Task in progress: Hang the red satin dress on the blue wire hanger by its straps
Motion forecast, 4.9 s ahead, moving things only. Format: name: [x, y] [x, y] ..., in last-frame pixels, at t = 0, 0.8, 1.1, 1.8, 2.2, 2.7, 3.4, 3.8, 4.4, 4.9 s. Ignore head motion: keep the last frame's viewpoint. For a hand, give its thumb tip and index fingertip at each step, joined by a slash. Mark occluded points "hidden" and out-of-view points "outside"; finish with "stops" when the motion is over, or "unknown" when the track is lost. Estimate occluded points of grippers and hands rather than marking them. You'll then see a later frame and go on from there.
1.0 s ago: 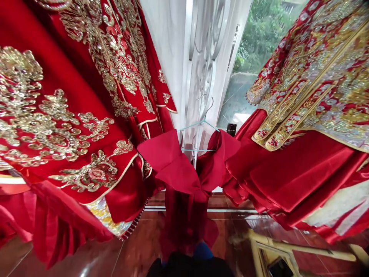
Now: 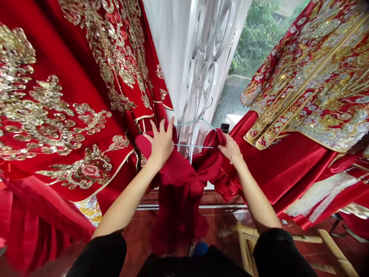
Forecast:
red satin dress: [182, 185] [184, 186] [183, 187] [187, 200] [192, 211] [191, 221] [186, 221] [187, 221] [180, 218] [187, 213]
left hand: [168, 140]/[174, 119] [162, 140]/[165, 123] [164, 138]/[165, 121] [144, 168]/[152, 162] [146, 195]/[156, 190] [153, 193]/[158, 196] [172, 212]/[179, 202] [204, 210]/[197, 211] [204, 214]/[197, 196] [199, 193]/[193, 197]
right hand: [221, 146]/[219, 136] [223, 146]/[224, 138] [227, 146]/[225, 140] [239, 167]/[243, 169] [249, 176]/[257, 180] [235, 189]/[243, 191] [210, 199]/[217, 196] [209, 207]/[212, 191] [206, 212]/[203, 189] [212, 202]/[209, 180]

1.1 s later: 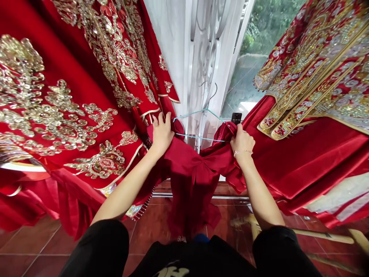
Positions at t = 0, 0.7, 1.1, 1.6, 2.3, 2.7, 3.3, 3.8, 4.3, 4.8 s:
red satin dress: [192, 177] [196, 189] [201, 200] [200, 208] [196, 208] [196, 208] [190, 205] [196, 201] [201, 203] [203, 203]
left hand: [170, 131]/[170, 113] [153, 160]/[159, 154] [157, 184]/[166, 180] [164, 183]/[168, 185] [181, 200]/[187, 191] [210, 199]/[205, 200] [210, 204]/[204, 187] [205, 184]/[200, 187] [200, 172]/[195, 179] [197, 188]/[195, 183]
right hand: [236, 137]/[234, 130] [249, 158]/[254, 160] [259, 167]/[269, 172] [243, 181]/[252, 184] [216, 190]/[224, 188] [215, 198]/[218, 182] [212, 202]/[209, 180] [218, 192]/[215, 171] [236, 186]/[242, 178] [232, 168]/[230, 161]

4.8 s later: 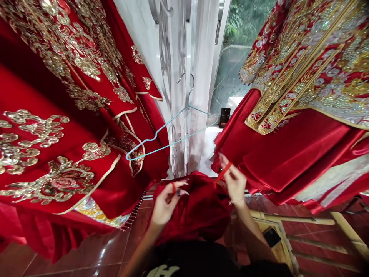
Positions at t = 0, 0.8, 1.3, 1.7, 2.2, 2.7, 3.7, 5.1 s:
red satin dress: [195, 206] [184, 190] [183, 200] [180, 195] [178, 195] [181, 192] [183, 192] [186, 187]
light blue wire hanger: [182, 126] [187, 132] [189, 135] [188, 131] [181, 130] stops
left hand: [182, 196]/[181, 190] [124, 155]/[131, 140] [118, 144]/[132, 140] [131, 129]/[141, 134] [142, 137]/[151, 128] [153, 195]/[153, 194] [118, 149]/[115, 150] [154, 131]/[154, 129]
right hand: [220, 169]/[218, 162] [219, 130]/[218, 125] [225, 139]/[221, 137] [221, 139]/[225, 137] [217, 144]/[215, 135] [208, 175]/[207, 172] [239, 149]/[240, 135] [221, 133]/[220, 131]

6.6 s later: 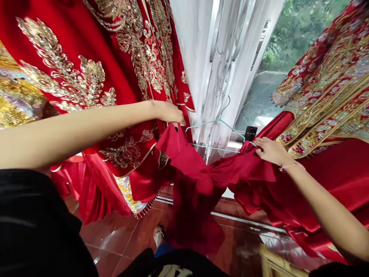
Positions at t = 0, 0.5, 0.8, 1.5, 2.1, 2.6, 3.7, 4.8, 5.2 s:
red satin dress: [197, 185] [207, 187] [208, 188] [202, 185] [203, 187] [203, 192] [200, 189] [203, 186] [203, 185]
right hand: [257, 148]/[251, 147] [261, 153]/[253, 150] [269, 146]/[263, 130] [257, 119]/[255, 111] [239, 138]/[238, 123] [242, 132]/[239, 118] [232, 131]/[224, 124] [245, 146]/[244, 140] [252, 147]/[246, 143]

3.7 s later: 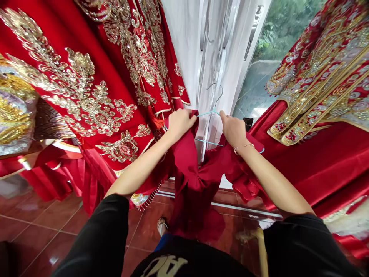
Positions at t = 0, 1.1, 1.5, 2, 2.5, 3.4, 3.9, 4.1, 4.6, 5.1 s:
red satin dress: [197, 178] [201, 177] [200, 175] [200, 176] [199, 177] [202, 170] [205, 176] [202, 178] [197, 178] [196, 183]
light blue wire hanger: [209, 128] [212, 125] [212, 125] [212, 125] [212, 125] [212, 125] [212, 125] [217, 123] [213, 126] [212, 128]
right hand: [226, 121]/[219, 115] [240, 136]/[238, 130] [247, 137]/[241, 134] [244, 138]/[241, 132] [245, 137]/[242, 131] [258, 141]/[258, 140] [261, 155]/[264, 146] [239, 148]/[237, 128] [221, 149]/[212, 138] [223, 151]/[216, 138]

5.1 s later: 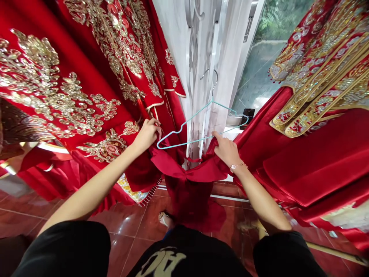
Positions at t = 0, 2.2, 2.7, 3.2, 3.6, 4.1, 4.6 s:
red satin dress: [192, 181] [213, 213] [212, 220] [215, 220] [220, 219] [217, 219] [209, 215]
left hand: [153, 134]/[159, 139] [165, 176]/[166, 185] unknown
right hand: [220, 146]/[213, 133] [252, 197]/[277, 190] [251, 206]/[276, 202] [250, 206]/[275, 202] [253, 208]/[279, 201] [253, 203]/[274, 193] [247, 197]/[263, 183]

